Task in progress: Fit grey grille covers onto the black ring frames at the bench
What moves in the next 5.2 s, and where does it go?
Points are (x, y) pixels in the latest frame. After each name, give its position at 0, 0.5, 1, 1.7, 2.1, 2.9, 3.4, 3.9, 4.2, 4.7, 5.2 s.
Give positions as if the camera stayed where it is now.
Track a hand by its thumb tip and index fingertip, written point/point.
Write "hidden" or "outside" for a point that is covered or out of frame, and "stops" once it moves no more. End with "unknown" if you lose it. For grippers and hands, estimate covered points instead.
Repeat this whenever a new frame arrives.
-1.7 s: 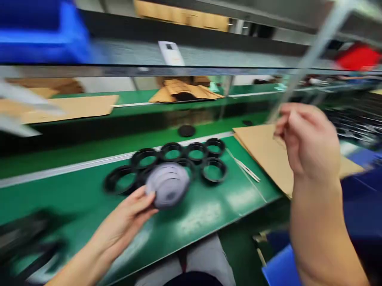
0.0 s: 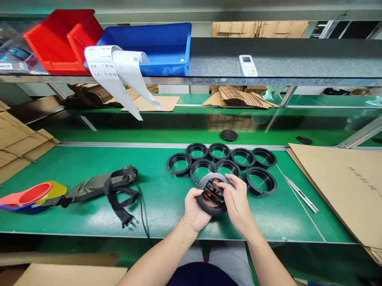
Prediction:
grey round grille cover: (213, 194) (212, 192) (212, 192) (215, 192) (228, 197) (259, 179) stops
grey round grille cover: (229, 135) (229, 135) (229, 135) (229, 135) (229, 135) (229, 135) (229, 135) (217, 129) (211, 169) (214, 195) (218, 200)
left hand: (203, 190)/(215, 180) (200, 187)/(213, 179) (200, 185)/(211, 178) (204, 185)/(213, 178) (220, 181)/(231, 182) (236, 194)/(238, 197) (229, 194)/(228, 195) (215, 175)/(216, 178) (194, 155)/(208, 154) (204, 173)/(219, 175) (208, 176)/(223, 179)
right hand: (225, 191)/(217, 185) (232, 185)/(220, 183) (232, 185)/(221, 185) (236, 186)/(224, 185) (217, 219)/(229, 182) (252, 178)/(265, 162) (237, 139)/(238, 139) (220, 126)/(226, 130) (222, 168)/(227, 179) (228, 191)/(220, 184) (228, 191)/(217, 191)

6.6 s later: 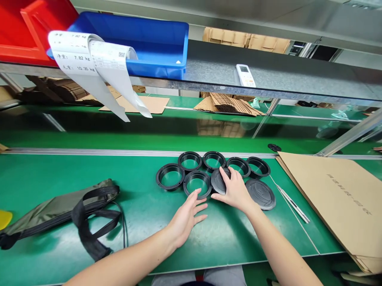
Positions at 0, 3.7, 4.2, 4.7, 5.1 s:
grey round grille cover: (221, 181) (233, 202) stops
olive waist pouch with black strap: (63, 208) (63, 208) (72, 213) (78, 211) (77, 211)
left hand: (196, 191)/(200, 189) (202, 232)/(206, 207) (71, 228)/(76, 218) (104, 230)/(109, 217) (53, 275)/(79, 245)

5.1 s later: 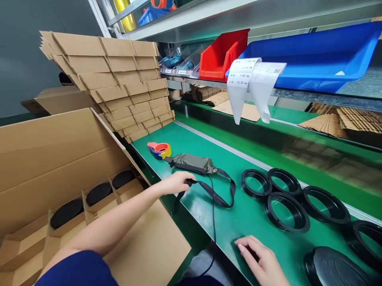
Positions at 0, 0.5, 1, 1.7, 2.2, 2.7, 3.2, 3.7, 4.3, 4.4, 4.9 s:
olive waist pouch with black strap: (193, 164) (195, 166) (195, 166) (196, 173) (195, 178) (200, 192) (202, 190) (206, 200) (206, 201) (203, 196) (212, 205)
thin black cable: (214, 214) (214, 214) (214, 214) (207, 217) (201, 219) (207, 233) (213, 246) (206, 264) (207, 269) (198, 265) (194, 270)
left hand: (187, 190)/(196, 184) outside/(225, 273) (221, 172)/(217, 181) (210, 204)/(204, 208) (225, 240)/(219, 239) unknown
right hand: (240, 246)/(235, 250) (220, 274)/(214, 264) outside (213, 284)/(202, 261) (215, 276)/(210, 273) (219, 242)/(216, 250) (234, 271)/(227, 268) (255, 265)/(241, 237) (270, 240)/(255, 214) (265, 247)/(253, 230) outside/(285, 284)

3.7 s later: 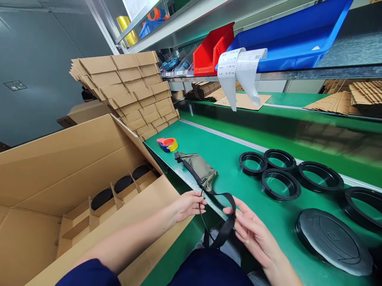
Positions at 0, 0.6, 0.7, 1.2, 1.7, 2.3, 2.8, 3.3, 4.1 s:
thin black cable: (204, 221) (205, 224) (198, 221) (194, 224) (194, 222) (208, 234) (209, 231) (206, 231) (211, 240)
left hand: (205, 199)/(202, 196) (204, 207)/(204, 195) (200, 198)/(202, 195) (197, 192)/(204, 185) (197, 192)/(206, 192) (208, 212)/(202, 208) (211, 184)/(204, 186) (213, 181)/(208, 181) (197, 173)/(200, 178)
right hand: (238, 214)/(230, 200) (247, 194)/(242, 182) (247, 203)/(243, 196) (300, 263)/(259, 223) (237, 263)/(235, 269) (204, 262)/(207, 268) (201, 279)/(206, 278) outside outside

